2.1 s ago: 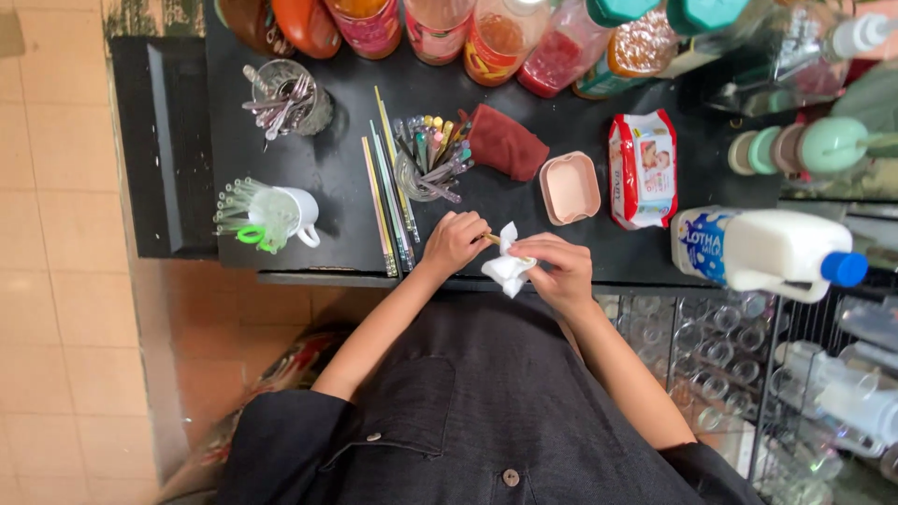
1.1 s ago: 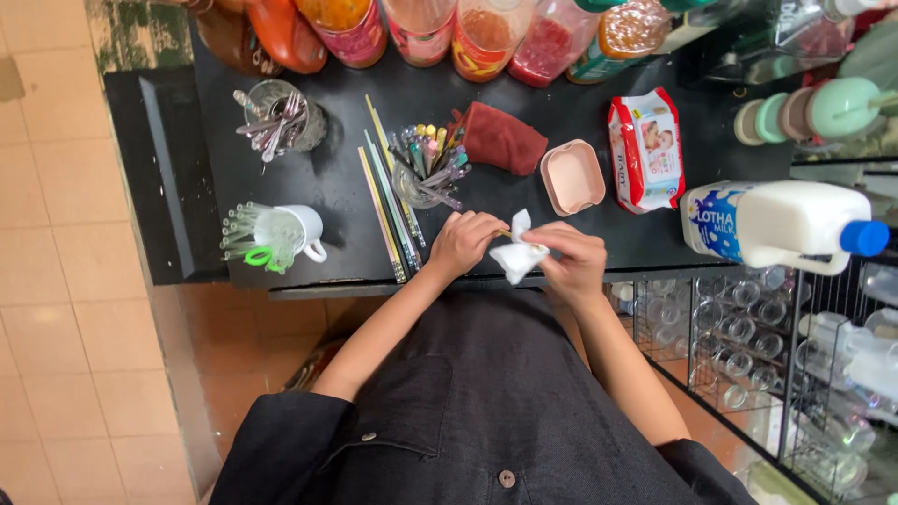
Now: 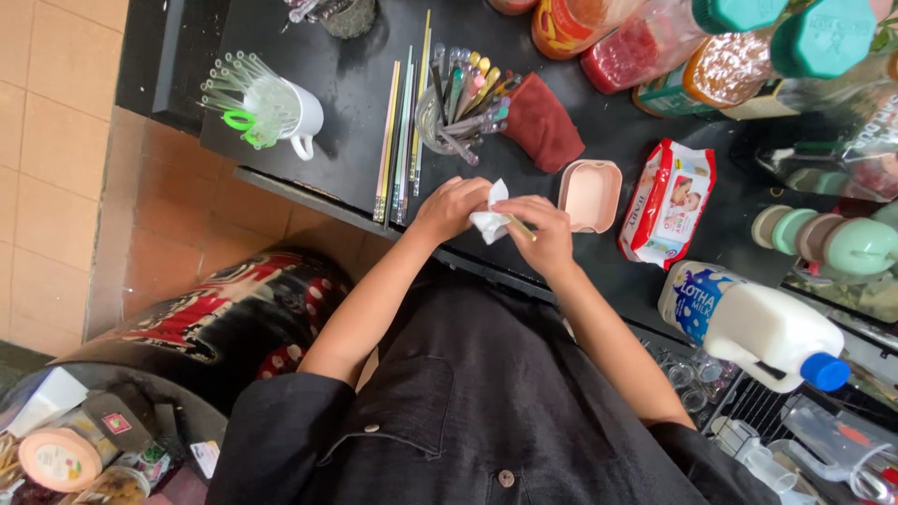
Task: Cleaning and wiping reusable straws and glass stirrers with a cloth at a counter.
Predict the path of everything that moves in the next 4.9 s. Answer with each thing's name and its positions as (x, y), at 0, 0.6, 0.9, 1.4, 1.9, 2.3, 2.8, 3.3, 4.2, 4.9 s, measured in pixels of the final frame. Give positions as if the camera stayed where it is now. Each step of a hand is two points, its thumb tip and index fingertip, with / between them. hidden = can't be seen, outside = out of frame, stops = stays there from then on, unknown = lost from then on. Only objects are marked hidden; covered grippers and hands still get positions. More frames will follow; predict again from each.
white wet wipe: (491, 217) (488, 227) (472, 214) (476, 223) (512, 236) (515, 240) (544, 254) (505, 232) (511, 246) (571, 211)
yellow chopstick: (500, 215) (497, 216) (480, 215) (484, 222) (508, 218) (519, 238) (516, 224) (506, 228) (515, 235) (387, 141)
left hand: (488, 207)/(490, 197) (480, 203)/(493, 193) (482, 220)/(493, 205) (480, 214)/(480, 208) (493, 212)/(499, 207) (513, 219)/(511, 210) (513, 224)/(510, 215) (501, 230)/(509, 218) (501, 224)/(506, 222) (389, 224)/(389, 221)
right hand: (503, 223)/(497, 209) (503, 238)/(499, 218) (483, 225)/(479, 202) (486, 227)/(493, 213) (527, 236)/(524, 219) (526, 238)/(523, 228) (555, 243)/(557, 234) (512, 234)/(513, 219) (524, 254)/(525, 239) (593, 194)/(582, 182)

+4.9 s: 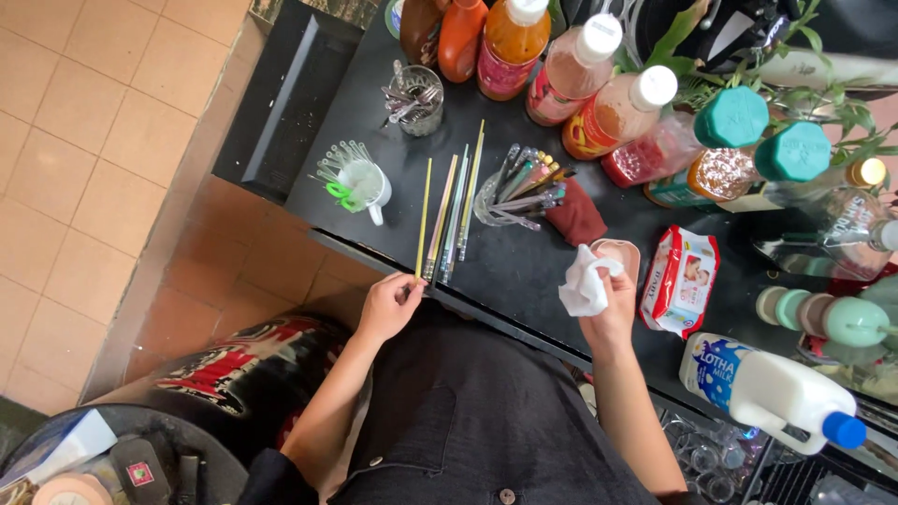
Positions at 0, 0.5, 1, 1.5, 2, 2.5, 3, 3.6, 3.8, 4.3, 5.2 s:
white wet wipe: (585, 282) (543, 300) (511, 323) (531, 308) (568, 283) (566, 297) (574, 307) (575, 304) (557, 293) (552, 294) (561, 281)
yellow chopstick: (424, 219) (442, 208) stops
light blue chopstick: hidden hidden (521, 185) (455, 169) (559, 291) (568, 303) (555, 296) (559, 294) (556, 297) (550, 299) (553, 285)
left hand: (424, 286)/(424, 284) (436, 255)/(428, 241) (522, 188)/(522, 177) (384, 165)/(390, 158) (474, 292)/(479, 290) (538, 321)/(543, 311) (544, 298)/(547, 294) (548, 294)/(550, 289) (544, 296)/(551, 289) (553, 293)/(548, 286) (537, 286)/(547, 281)
right hand: (604, 267)/(594, 258) (551, 289)/(548, 275) (525, 324)/(523, 303) (538, 297)/(531, 283) (599, 276)/(574, 249) (584, 303)/(576, 281) (575, 312)/(577, 297) (576, 311)/(581, 297) (564, 305)/(565, 289) (558, 308)/(555, 294) (559, 298)/(562, 279)

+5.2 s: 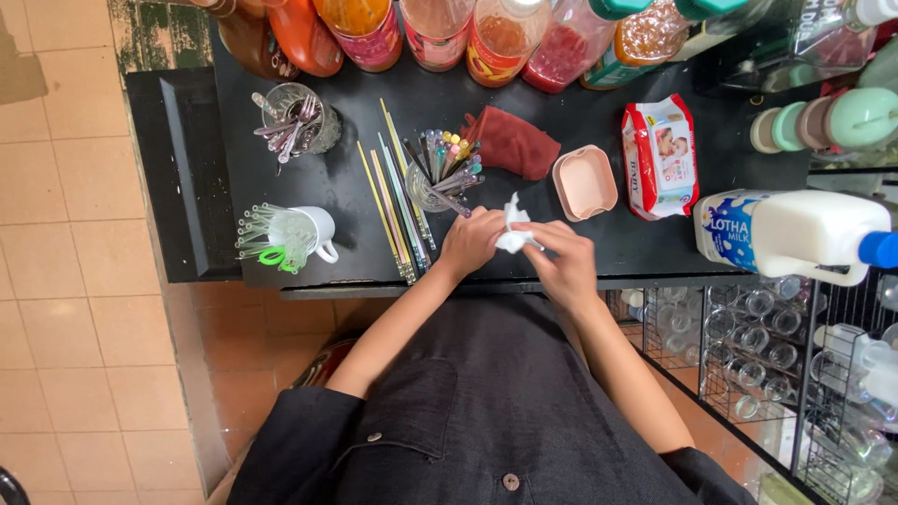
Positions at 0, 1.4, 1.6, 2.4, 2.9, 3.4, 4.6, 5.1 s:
white wet wipe: (514, 230) (543, 242) (541, 241) (531, 247) (536, 252) (524, 237) (502, 215) (504, 205)
light blue chopstick: (514, 231) (539, 240) (534, 240) (496, 241) (511, 234) (516, 232) (504, 229) (514, 220)
left hand: (503, 234)/(510, 225) (514, 227)/(513, 220) (514, 229)/(513, 221) (502, 234)/(507, 229) (505, 236)/(508, 230) (510, 231)/(507, 218) (492, 210)/(494, 205) (504, 210)/(507, 195)
right hand: (520, 248)/(514, 228) (551, 252)/(544, 238) (551, 249)/(546, 238) (540, 253)/(542, 241) (550, 258)/(545, 247) (539, 245)/(531, 233) (514, 228)/(506, 211) (516, 216)/(510, 202)

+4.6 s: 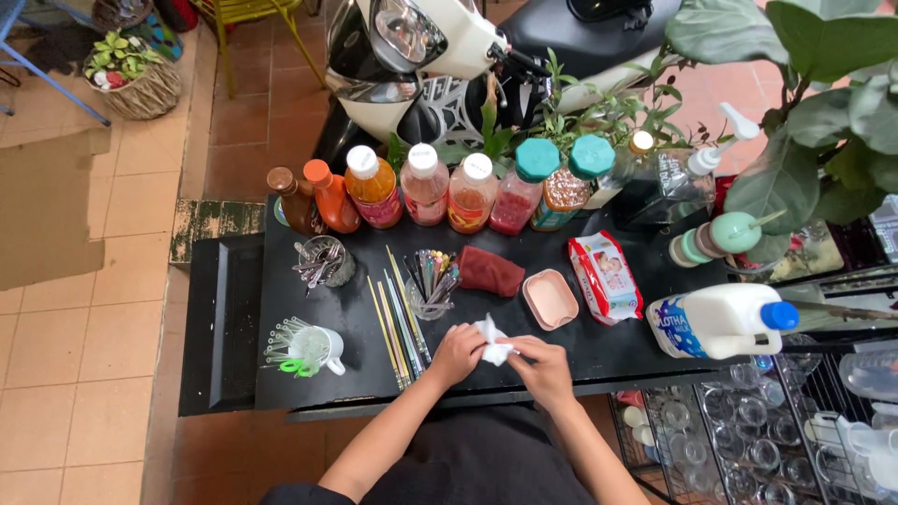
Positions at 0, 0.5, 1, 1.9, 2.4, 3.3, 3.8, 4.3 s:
white wet wipe: (494, 344) (495, 340) (549, 290) (488, 342) (485, 351) (508, 338) (500, 344) (462, 374)
light blue chopstick: (497, 346) (501, 342) (418, 321) (398, 322) stops
lavender chopstick: hidden hidden hidden hidden hidden (428, 303) (435, 347) (477, 368)
left hand: (485, 348)/(486, 344) (495, 346)/(496, 332) (445, 385)/(443, 377) (394, 357)/(381, 332) (416, 344)/(384, 315) (422, 317)/(411, 315) (373, 396)/(360, 393) (403, 415)/(382, 413)
right hand: (505, 355)/(497, 340) (505, 348)/(499, 337) (571, 284)/(557, 273) (503, 329)/(487, 320) (501, 333)/(485, 325) (525, 316)/(507, 314) (485, 330)/(469, 311) (475, 359)/(459, 344)

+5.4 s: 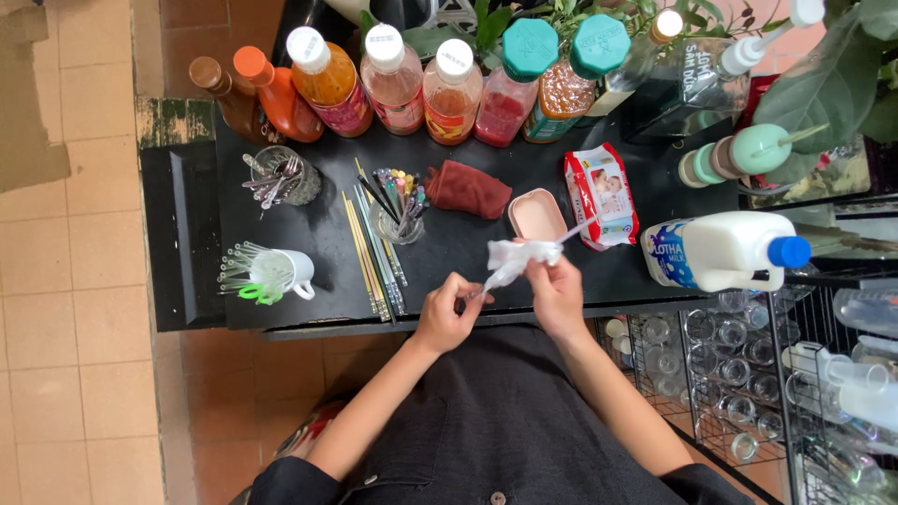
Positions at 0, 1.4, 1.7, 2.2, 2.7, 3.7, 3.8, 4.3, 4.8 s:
white wet wipe: (516, 260) (496, 269) (486, 272) (489, 276) (495, 271) (508, 265) (520, 268) (529, 265) (512, 264)
lavender chopstick: (530, 258) (482, 266) (492, 271) (498, 272) (488, 267) (498, 260) stops
left hand: (480, 292)/(473, 290) (481, 272)/(479, 265) (486, 274)/(483, 266) (484, 274)/(484, 263) (482, 277)/(486, 267) (489, 264)/(489, 259) stops
right hand: (530, 260)/(517, 243) (500, 273)/(496, 258) (498, 280)/(487, 262) (501, 279)/(492, 262) (499, 279)/(492, 262) (517, 263)/(508, 252) (523, 267)/(513, 255) (535, 266)/(519, 253) (520, 265)/(510, 254)

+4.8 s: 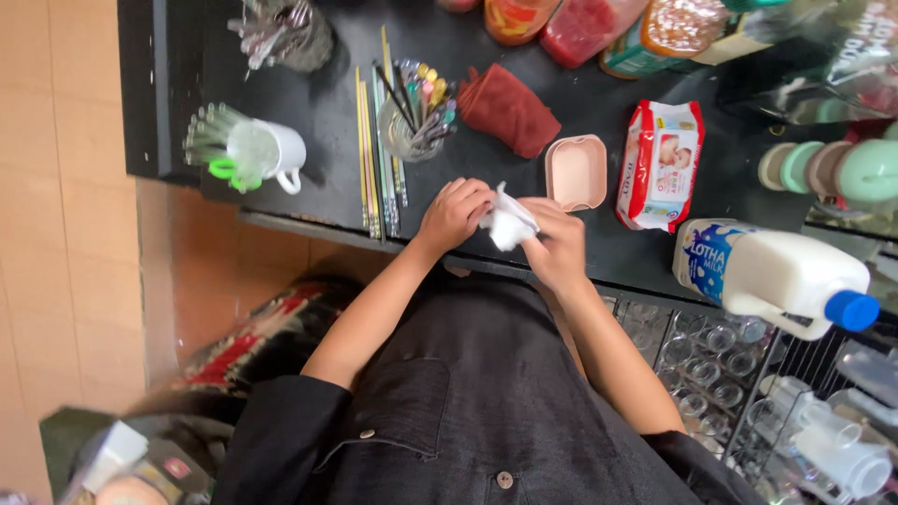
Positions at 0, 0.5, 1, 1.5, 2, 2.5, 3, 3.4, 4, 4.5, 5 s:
white wet wipe: (509, 222) (494, 231) (492, 226) (493, 228) (514, 235) (524, 231) (521, 232) (590, 193) (519, 185) (492, 214) (464, 193)
lavender chopstick: (504, 208) (498, 228) (493, 229) (506, 217) (509, 214) (491, 204) (464, 212) (294, 170) (225, 140) outside outside
black chopstick: (394, 98) (394, 98) (394, 98) (394, 98) (394, 98) (394, 98) (394, 98) (394, 98) (394, 98) (355, 60) (247, 114)
left hand: (489, 207)/(491, 201) (482, 221)/(494, 211) (481, 225)/(485, 219) (496, 217)/(503, 204) (502, 213)/(505, 203) (500, 209)/(501, 201) (490, 214)/(491, 208) (401, 230)/(407, 223) (360, 199)/(339, 173) (363, 59)/(355, 46) (202, 142)/(202, 127)
right hand: (518, 225)/(510, 209) (503, 242)/(498, 222) (498, 234)/(498, 219) (508, 231)/(499, 216) (523, 232)/(517, 220) (529, 225)/(524, 215) (541, 240)/(529, 229) (594, 199)/(588, 188) (524, 194)/(512, 189) (499, 216)/(497, 211) (473, 192)/(457, 180)

